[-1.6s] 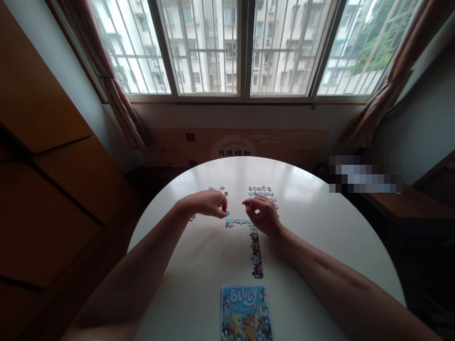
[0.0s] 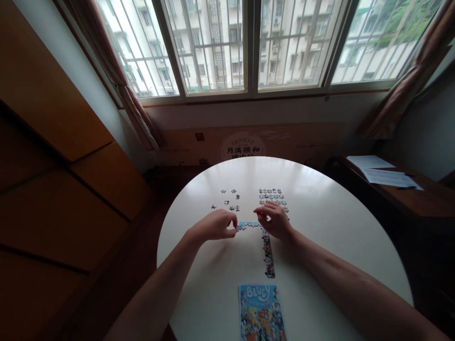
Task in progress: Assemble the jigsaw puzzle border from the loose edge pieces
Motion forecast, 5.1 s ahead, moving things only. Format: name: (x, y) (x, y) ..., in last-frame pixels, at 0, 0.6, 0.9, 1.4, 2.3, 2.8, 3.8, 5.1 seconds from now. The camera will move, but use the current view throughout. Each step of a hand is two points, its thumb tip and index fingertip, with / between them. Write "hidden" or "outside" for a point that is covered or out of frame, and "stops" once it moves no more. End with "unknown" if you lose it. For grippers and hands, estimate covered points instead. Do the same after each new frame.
left hand: (236, 233)/(236, 231) (235, 236)/(236, 233) (235, 236)/(237, 234) (238, 235)/(240, 233) (236, 235)/(238, 232) (235, 234)/(238, 232) (236, 235)/(239, 233) (232, 223)/(238, 223)
right hand: (260, 213)/(254, 215) (258, 213)/(253, 215) (258, 216)/(253, 217) (261, 213)/(257, 215) (259, 213)/(255, 216) (260, 211)/(255, 213) (263, 221)/(256, 222) (247, 242)/(244, 240)

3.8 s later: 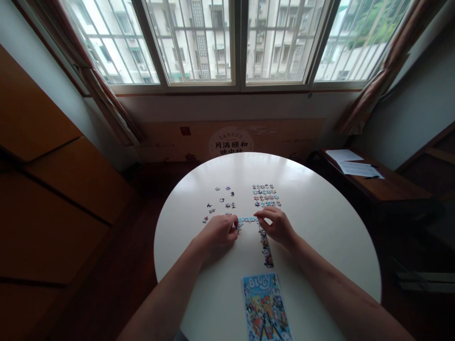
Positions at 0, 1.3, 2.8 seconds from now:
left hand: (234, 232)/(236, 230) (229, 222)/(235, 221) (219, 227)/(224, 229)
right hand: (259, 218)/(253, 219) (245, 238)/(243, 236) (287, 227)/(285, 233)

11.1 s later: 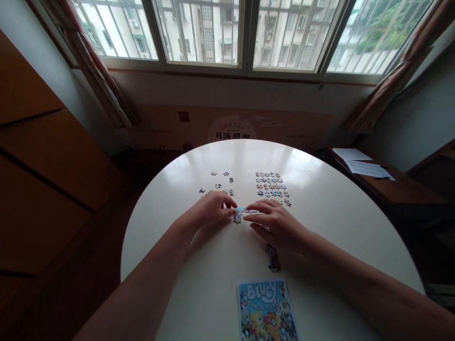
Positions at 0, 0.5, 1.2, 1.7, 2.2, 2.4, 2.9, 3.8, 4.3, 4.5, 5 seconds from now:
left hand: (235, 212)/(238, 212) (234, 215)/(238, 213) (235, 216)/(237, 213) (235, 215)/(238, 213) (236, 216)/(238, 213) (235, 215)/(237, 212) (235, 212)/(237, 213) (240, 217)/(239, 214) (233, 210)/(234, 211) (226, 194)/(227, 195) (168, 166)/(184, 169)
right hand: (252, 224)/(242, 222) (247, 225)/(239, 225) (245, 226)/(237, 224) (251, 218)/(240, 216) (245, 223)/(239, 222) (245, 224)/(239, 222) (247, 224)/(239, 223) (259, 211)/(249, 212) (262, 207)/(252, 206) (268, 201)/(258, 195) (274, 201)/(265, 196)

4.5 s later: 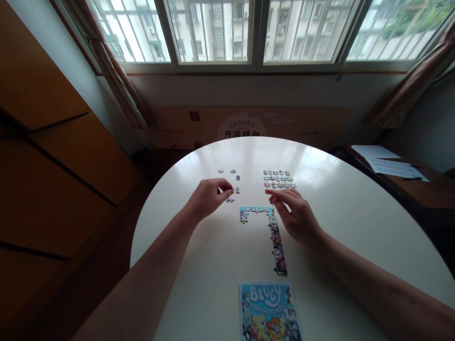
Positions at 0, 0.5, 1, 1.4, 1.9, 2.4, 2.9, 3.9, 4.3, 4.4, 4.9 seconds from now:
multicolored jigsaw edge piece: hidden (200, 205) (200, 205) (200, 205) (217, 203) (238, 200) (245, 223) (249, 225) (251, 225) (250, 224) (246, 226)
left hand: (232, 192)/(232, 193) (175, 163)/(190, 166) (205, 183)/(204, 189) (208, 195)/(207, 195) (208, 199)/(209, 196) (235, 205)/(232, 204) (243, 227)/(239, 219) (243, 227)/(240, 220) (246, 229)/(240, 221) (244, 227)/(238, 221) (238, 211)/(248, 211)
right hand: (275, 200)/(264, 193) (281, 201)/(271, 195) (279, 203)/(271, 210) (282, 201)/(274, 210) (280, 202)/(273, 212) (272, 206)/(265, 213) (254, 223)/(252, 224) (253, 225)/(254, 228) (256, 224)/(254, 228) (257, 223)/(254, 228) (252, 226)/(252, 230)

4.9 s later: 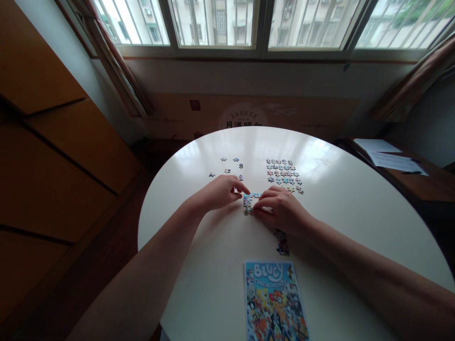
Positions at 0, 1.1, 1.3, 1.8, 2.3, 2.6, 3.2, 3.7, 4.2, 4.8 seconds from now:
left hand: (240, 196)/(250, 197) (244, 201)/(248, 203) (245, 200)/(248, 202) (244, 202)/(238, 200) (247, 201)/(250, 201) (247, 203)/(250, 205) (246, 207)/(249, 208) (250, 208)/(252, 208) (249, 208)/(251, 208) (246, 206)/(250, 208)
right hand: (254, 211)/(254, 215) (254, 211)/(251, 213) (254, 210)/(251, 213) (255, 210)/(253, 212) (256, 210)/(253, 211) (255, 210)/(252, 211) (256, 209)/(252, 212) (258, 209)/(254, 211) (256, 211)/(250, 212) (262, 200)/(257, 203)

